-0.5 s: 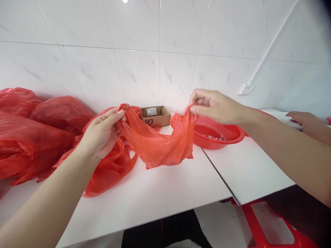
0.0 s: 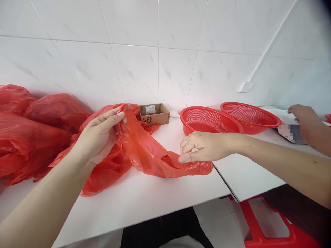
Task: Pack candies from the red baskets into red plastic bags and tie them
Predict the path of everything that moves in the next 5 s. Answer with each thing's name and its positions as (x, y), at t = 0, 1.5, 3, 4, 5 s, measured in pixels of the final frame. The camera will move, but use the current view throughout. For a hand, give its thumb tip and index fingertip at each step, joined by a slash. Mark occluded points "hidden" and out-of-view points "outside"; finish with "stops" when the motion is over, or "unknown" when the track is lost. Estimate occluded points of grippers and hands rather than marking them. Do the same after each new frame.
red plastic bag: (158, 157) (157, 151) (149, 161) (164, 153) (156, 166)
left hand: (124, 114)/(128, 119) (122, 117)/(126, 116) (156, 114)/(157, 130) (136, 184)/(135, 199) (154, 150)/(158, 143)
right hand: (184, 166)/(193, 167) (203, 141)/(203, 143) (164, 126)/(166, 118) (185, 122)/(186, 127) (162, 148)/(163, 149)

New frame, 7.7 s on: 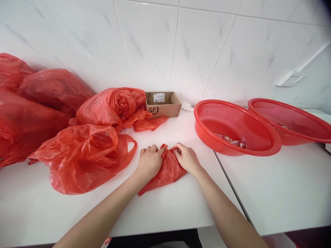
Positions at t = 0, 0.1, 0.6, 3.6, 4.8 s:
left hand: (161, 153)/(166, 148) (157, 148)/(164, 143) (132, 177)/(141, 188) outside (99, 137)/(97, 122)
right hand: (176, 151)/(174, 151) (178, 148)/(176, 150) (183, 145)/(181, 148) (167, 160)/(167, 157) (181, 131)/(176, 130)

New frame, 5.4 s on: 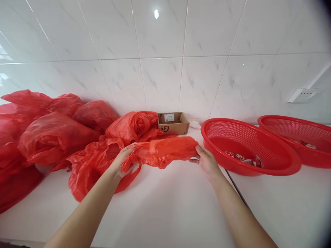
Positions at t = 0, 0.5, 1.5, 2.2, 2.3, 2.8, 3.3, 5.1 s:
red plastic bag: (164, 151) (164, 161) (168, 176) (172, 190) (174, 190) (174, 173) (177, 182) (178, 213)
left hand: (143, 146)/(143, 147) (160, 159)/(157, 162) (147, 160)/(146, 165) (161, 179)/(163, 185) (154, 181)/(156, 191) (164, 186)/(168, 183) (160, 179)/(163, 173) (147, 197)/(144, 175)
right hand: (196, 145)/(192, 147) (170, 172)/(165, 164) (183, 169)/(180, 174) (181, 184)/(191, 197) (187, 180)/(197, 189) (196, 184)/(189, 158) (201, 181)/(192, 171) (241, 151)/(233, 146)

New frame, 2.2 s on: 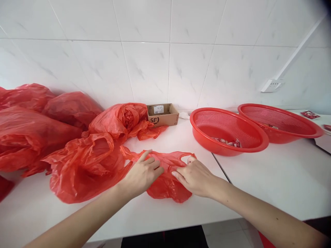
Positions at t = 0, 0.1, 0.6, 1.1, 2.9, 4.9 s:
red plastic bag: (167, 176) (169, 177) (167, 161) (172, 168) (175, 195) (177, 189)
orange and white candy packet: hidden hidden hidden hidden (218, 126) (170, 177)
red candy packet with white ends: hidden hidden hidden hidden (231, 143) (192, 182)
left hand: (155, 168)/(157, 174) (149, 171)/(151, 180) (159, 173)/(163, 171) (154, 168)/(157, 162) (143, 186)/(138, 167) (150, 193)/(144, 168)
right hand: (175, 170)/(184, 180) (180, 166)/(189, 173) (188, 169)/(181, 146) (193, 165)/(185, 157) (226, 134)/(219, 131) unknown

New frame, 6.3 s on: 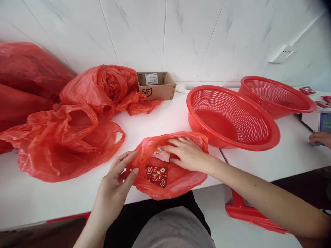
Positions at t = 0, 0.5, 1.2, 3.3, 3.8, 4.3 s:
red plastic bag: (171, 167) (158, 148) (167, 155) (157, 152) (158, 153) (160, 154)
orange and white candy packet: (161, 154) (159, 134) (157, 144) (162, 142) stops
red polka-dot candy packet: hidden hidden hidden hidden (207, 105) (157, 164)
left hand: (138, 168)/(139, 152) (122, 147)/(119, 135) (152, 151)/(153, 154) (123, 162)/(111, 149) (124, 162)/(115, 148) (133, 167)/(128, 152)
right hand: (172, 158)/(161, 149) (168, 133)/(161, 134) (167, 141)/(160, 145) unknown

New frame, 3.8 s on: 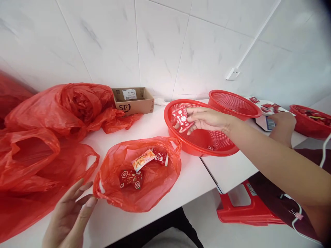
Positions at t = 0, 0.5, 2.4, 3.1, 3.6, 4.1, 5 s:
red plastic bag: (139, 174) (141, 174) (145, 174) (147, 175) (106, 154) (102, 153) (100, 191)
red polka-dot candy packet: (182, 119) (137, 188) (137, 188) (137, 188) hidden hidden hidden
small dark red candy: (210, 147) (210, 147) (197, 131) (145, 183) hidden hidden hidden
left hand: (96, 195)/(85, 178) (107, 199)/(102, 180) (111, 199)/(111, 192) (103, 191)/(107, 187) unknown
right hand: (186, 121)/(176, 120) (174, 133)/(172, 132) (195, 129)/(198, 130) (178, 171)/(174, 161) (212, 86)/(201, 66) (195, 79)/(178, 54) (115, 168)/(110, 150)

